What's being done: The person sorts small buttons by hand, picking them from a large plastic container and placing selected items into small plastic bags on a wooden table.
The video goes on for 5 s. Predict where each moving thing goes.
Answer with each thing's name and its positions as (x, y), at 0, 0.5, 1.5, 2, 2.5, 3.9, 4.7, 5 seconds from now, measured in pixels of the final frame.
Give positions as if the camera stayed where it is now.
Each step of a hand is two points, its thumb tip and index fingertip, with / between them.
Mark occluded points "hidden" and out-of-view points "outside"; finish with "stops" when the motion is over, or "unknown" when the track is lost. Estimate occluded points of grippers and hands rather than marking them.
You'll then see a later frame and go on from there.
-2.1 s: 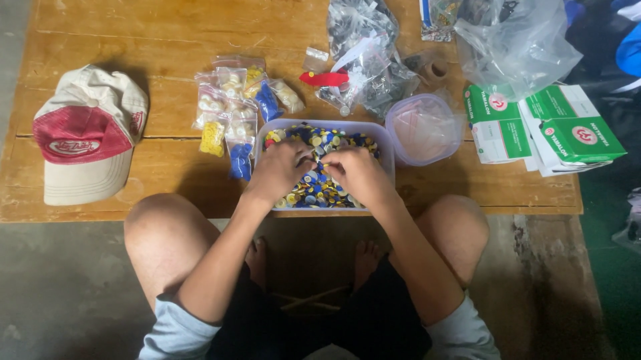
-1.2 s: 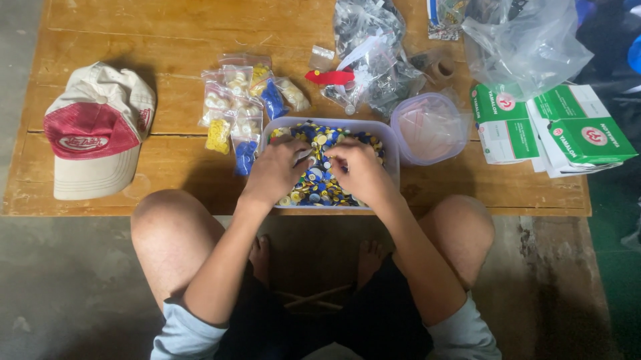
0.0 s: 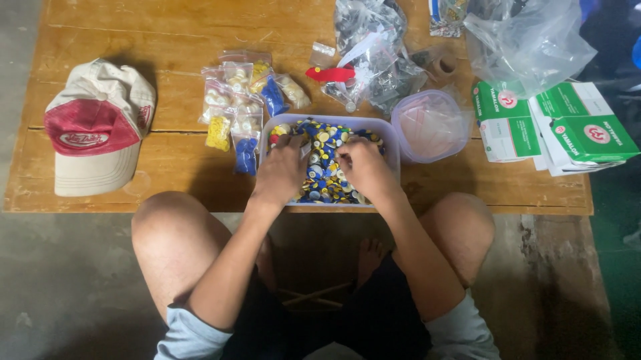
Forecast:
small clear plastic bag: (304, 149) (310, 146) (302, 144) (313, 153) (294, 141) (307, 152) stops
left hand: (307, 156)/(303, 141) (316, 154)/(317, 144) (306, 149)/(310, 136) (307, 160)/(317, 149) (315, 138)/(318, 133) (311, 158)/(318, 152) stops
right hand: (342, 162)/(335, 154) (346, 140)/(341, 127) (334, 156)/(333, 151) (337, 158)/(336, 154) (336, 137)/(319, 146) (370, 128)/(365, 140) (354, 147)/(346, 127) (370, 138)/(360, 106)

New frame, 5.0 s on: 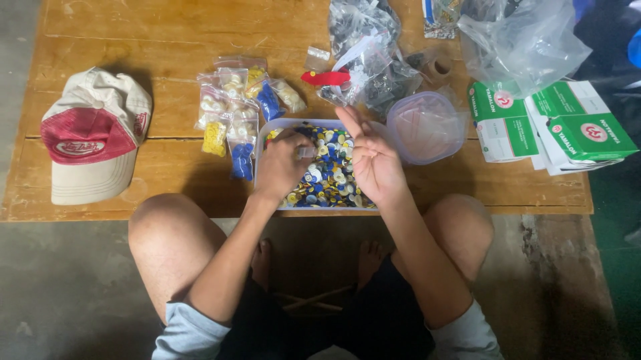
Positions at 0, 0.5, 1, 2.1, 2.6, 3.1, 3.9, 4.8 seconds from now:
small clear plastic bag: (306, 152) (305, 151) (301, 153) (300, 148) (296, 147) (302, 152) (316, 153) (294, 141)
handful of yellow buttons: (359, 159) (363, 156) hidden hidden hidden (379, 155) (374, 160) hidden
left hand: (310, 158)/(315, 151) (311, 157)/(317, 150) (314, 156)/(321, 149) (324, 143)/(329, 139) (312, 138)/(321, 130) (305, 157)/(314, 149) (320, 154)/(331, 146) (319, 133)/(320, 126)
right hand: (365, 140)/(354, 108) (359, 133)/(348, 120) (337, 145)/(341, 176) (340, 150)/(331, 144) (353, 141)/(333, 133) (368, 150)/(358, 112) (379, 121)/(369, 150) (341, 139)/(355, 150)

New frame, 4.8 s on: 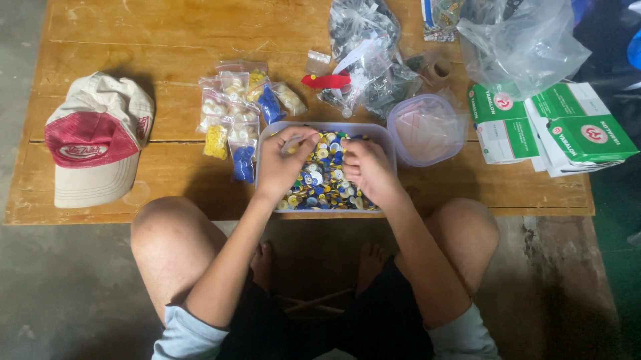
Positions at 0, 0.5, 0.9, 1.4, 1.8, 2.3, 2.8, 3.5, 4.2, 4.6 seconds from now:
small clear plastic bag: (293, 145) (293, 147) (303, 155) (296, 148) (301, 154) (303, 160) (302, 155) (313, 162) (305, 160) (306, 161)
left hand: (318, 137)/(319, 131) (313, 138)/(317, 133) (311, 161)/(301, 139) (312, 150)/(312, 143) (310, 159)/(313, 150) (305, 165)/(312, 159) (317, 157)/(326, 153) (326, 158)/(337, 154) (307, 166)/(312, 161) (308, 167)/(310, 163)
right hand: (340, 142)/(354, 154) (349, 139)/(362, 160) (350, 155)/(350, 149) (347, 146)/(331, 142) (328, 157)/(322, 150) (325, 165)/(321, 160) (332, 148)/(325, 151) (343, 151)/(335, 151) (336, 156)/(337, 153) (326, 165)/(319, 157)

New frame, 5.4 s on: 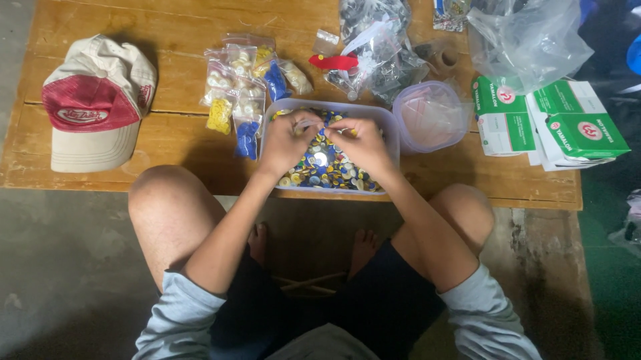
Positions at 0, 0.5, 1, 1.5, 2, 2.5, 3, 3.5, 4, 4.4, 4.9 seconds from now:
small clear plastic bag: (303, 126) (303, 126) (300, 121) (313, 141) (314, 141) (318, 142) (307, 126) (327, 141) (318, 146) (309, 139) (307, 138)
left hand: (318, 124)/(323, 118) (323, 124)/(330, 115) (306, 117)/(317, 107) (309, 145)/(319, 139) (311, 142)/(323, 143) (320, 146)/(325, 142) (315, 121)/(325, 119) (337, 131)/(349, 125) (318, 153)/(326, 144) (310, 146)/(315, 136) (307, 141)/(311, 138)
right hand: (327, 130)/(324, 128) (341, 120)/(325, 127) (352, 120)/(334, 124) (338, 145)/(332, 141) (335, 140)/(333, 136) (339, 129)/(343, 136) (340, 129)/(334, 134) (345, 125)/(341, 131) (344, 146)/(339, 142) (342, 146)/(338, 142) (345, 130)/(349, 141)

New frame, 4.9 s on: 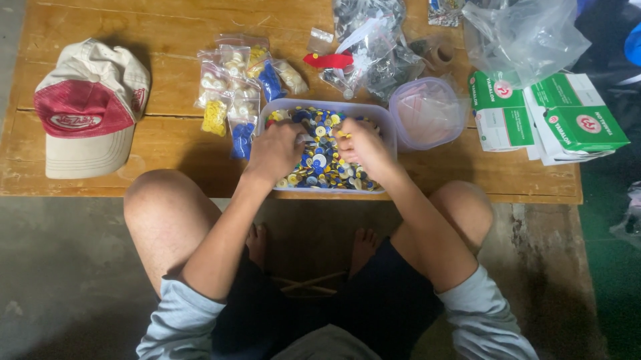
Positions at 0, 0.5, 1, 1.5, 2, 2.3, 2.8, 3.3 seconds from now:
small clear plastic bag: (301, 139) (301, 145) (292, 168) (291, 164) (294, 153) (308, 143) (309, 145) (301, 143)
handful of yellow buttons: (344, 135) (342, 145) (341, 163) (340, 157) (339, 151) (332, 155) (333, 155) hidden
left hand: (302, 142)/(306, 139) (306, 154)/(315, 142) (295, 184)/(305, 169) (297, 181)/(306, 165) (301, 162)/(311, 156) (315, 143)/(328, 140) (318, 141)/(330, 137) (310, 147)/(315, 142)
right hand: (340, 130)/(343, 141) (334, 134)/(317, 130) (336, 167)/(325, 165) (325, 175)/(317, 172) (329, 135)/(335, 144) (324, 140)/(315, 148) (325, 134)/(309, 145) (334, 125)/(331, 138)

